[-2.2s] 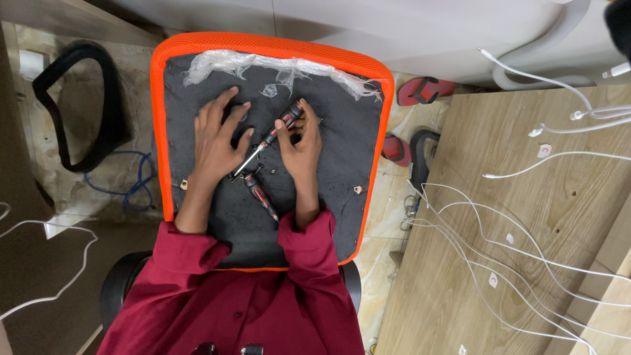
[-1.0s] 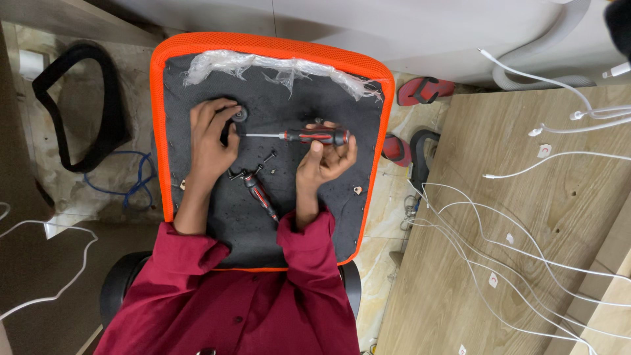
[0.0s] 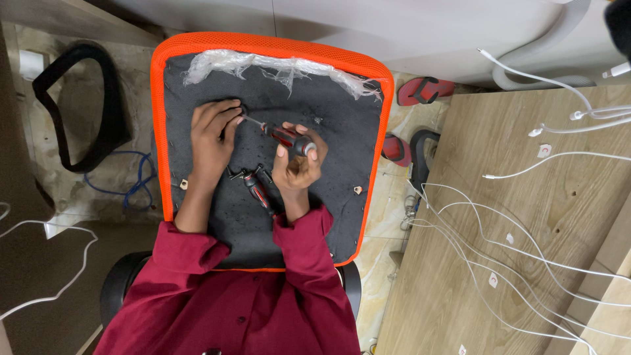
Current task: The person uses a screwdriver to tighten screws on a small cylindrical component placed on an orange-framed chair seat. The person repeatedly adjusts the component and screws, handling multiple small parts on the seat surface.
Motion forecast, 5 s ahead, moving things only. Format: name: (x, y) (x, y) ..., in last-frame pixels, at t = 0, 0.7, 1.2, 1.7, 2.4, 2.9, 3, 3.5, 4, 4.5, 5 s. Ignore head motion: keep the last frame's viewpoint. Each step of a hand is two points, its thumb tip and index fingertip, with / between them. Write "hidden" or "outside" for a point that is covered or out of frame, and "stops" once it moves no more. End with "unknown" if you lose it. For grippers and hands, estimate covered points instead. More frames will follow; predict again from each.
red and black screwdriver: (282, 135) (260, 128) (256, 127) (258, 128) (256, 123) (257, 121) (255, 125) (262, 122) (258, 128) (256, 122) (263, 118)
right hand: (282, 143)/(313, 149) (249, 130)/(269, 131) (250, 132)/(263, 126) (249, 131)/(268, 125) (250, 136)/(262, 125) (254, 132)/(264, 124) (244, 129)/(258, 125) (253, 133)/(276, 123) (244, 128)/(269, 128) (248, 127)/(264, 122) (254, 131)/(277, 119)

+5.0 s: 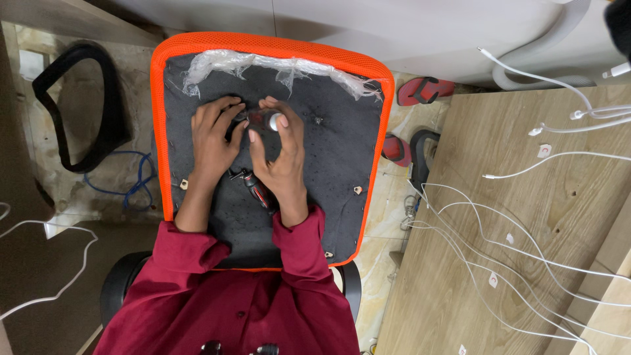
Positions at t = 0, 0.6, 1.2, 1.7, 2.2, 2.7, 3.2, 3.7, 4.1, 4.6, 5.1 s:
red and black screwdriver: (263, 118) (263, 116) (263, 118) (259, 121) (246, 123) (247, 123) (251, 123) (253, 123) (254, 122) (261, 128) (255, 117)
left hand: (246, 124)/(242, 106) (246, 123)/(242, 106) (245, 125)/(242, 107) (177, 188)/(172, 172) (82, 280)/(84, 270) (10, 315)/(27, 305) outside/(29, 291) outside/(11, 276) (186, 100)/(166, 81) (229, 117)/(236, 104) (217, 107)/(214, 110)
right hand: (254, 131)/(278, 119) (255, 128)/(275, 119) (256, 127)/(272, 117) (250, 126)/(267, 116) (239, 133)/(248, 123) (239, 131)/(249, 122) (242, 131)/(254, 122) (245, 128)/(259, 121) (248, 136)/(261, 121) (250, 129)/(272, 127) (249, 130)/(259, 116)

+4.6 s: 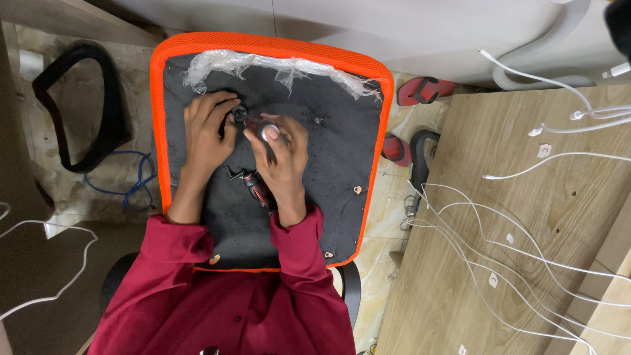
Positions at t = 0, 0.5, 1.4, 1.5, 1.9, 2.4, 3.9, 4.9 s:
red and black screwdriver: (260, 127) (254, 117) (251, 120) (247, 123) (245, 125) (257, 122) (254, 126) (264, 125)
left hand: (229, 116)/(236, 103) (216, 107)/(214, 109) (238, 121)/(235, 100) (238, 121)/(237, 102) (236, 123)/(233, 105) (242, 122)/(233, 101) stops
right hand: (249, 128)/(271, 126) (248, 130)/(259, 115) (247, 131)/(258, 119) (242, 129)/(253, 120) (236, 131)/(247, 124) (246, 125)/(265, 120) (242, 130)/(262, 121) (246, 119)/(273, 121)

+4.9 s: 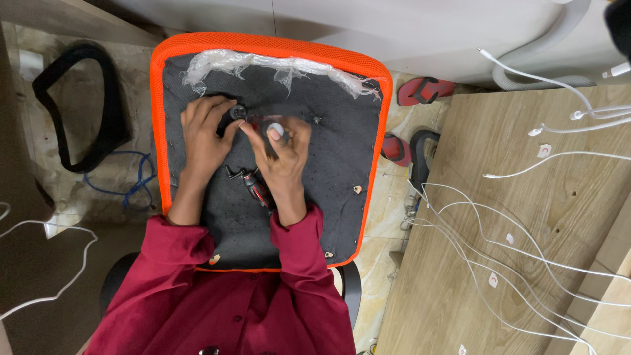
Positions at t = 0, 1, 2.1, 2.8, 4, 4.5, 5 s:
red and black screwdriver: (264, 126) (235, 123) (245, 120) (230, 115) (224, 108) (211, 108) (211, 103)
left hand: (242, 122)/(233, 103) (234, 122)/(231, 103) (235, 123)/(233, 102) (238, 119)/(231, 105) (232, 118)/(226, 107) (237, 110)/(227, 91) (240, 111)/(229, 91)
right hand: (246, 120)/(273, 122) (234, 133)/(236, 125) (234, 125)/(252, 118) (233, 130)/(213, 108) (216, 65)/(219, 117) (201, 74)/(201, 110) (205, 63)/(210, 104)

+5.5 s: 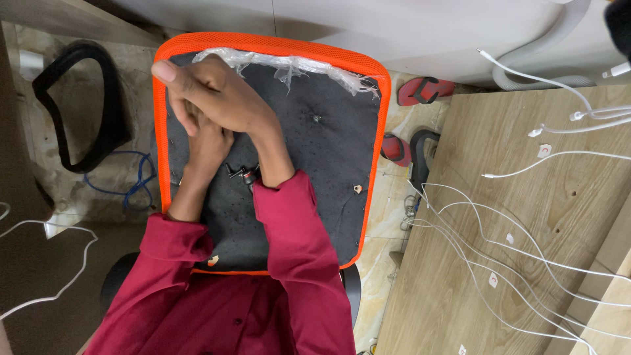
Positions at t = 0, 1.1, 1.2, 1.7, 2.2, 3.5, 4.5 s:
red and black screwdriver: hidden (213, 122) (218, 119) (222, 112) (244, 113) (259, 96) (240, 88)
orange-framed chair seat: (269, 153) (269, 153) (269, 153) (269, 153) (272, 152) (282, 155) (284, 154)
left hand: (233, 115)/(223, 90) (235, 112)/(227, 106) (238, 114)/(229, 103) (235, 112)/(224, 94) (243, 118)/(237, 99) (255, 116)/(258, 104) (256, 116)/(255, 103)
right hand: (172, 75)/(201, 124) (213, 90)/(210, 128) (231, 91)/(212, 123) (210, 79)/(216, 131) (283, 94)/(236, 116) (268, 45)/(254, 109) (243, 43)/(239, 100)

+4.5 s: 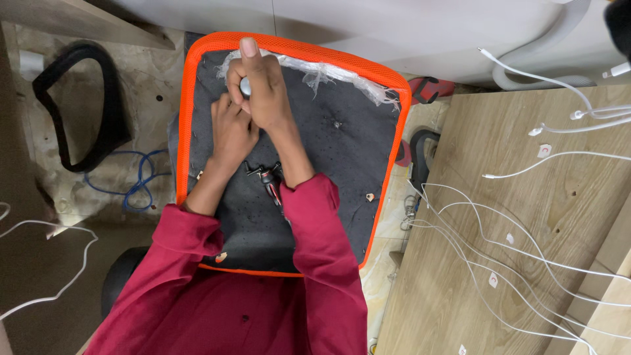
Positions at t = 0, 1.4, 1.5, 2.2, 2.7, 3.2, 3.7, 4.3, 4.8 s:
red and black screwdriver: (246, 89) (263, 91) (261, 86) (258, 93) (260, 97) (272, 112) (324, 158) (355, 158) (348, 154)
right hand: (252, 44)/(244, 100) (251, 45)/(260, 107) (252, 40)/(260, 101) (245, 50)/(253, 110) (273, 58)/(257, 107) (276, 75)/(263, 119) (349, 139)/(314, 157) (353, 158)/(399, 155) (368, 151)/(389, 146)

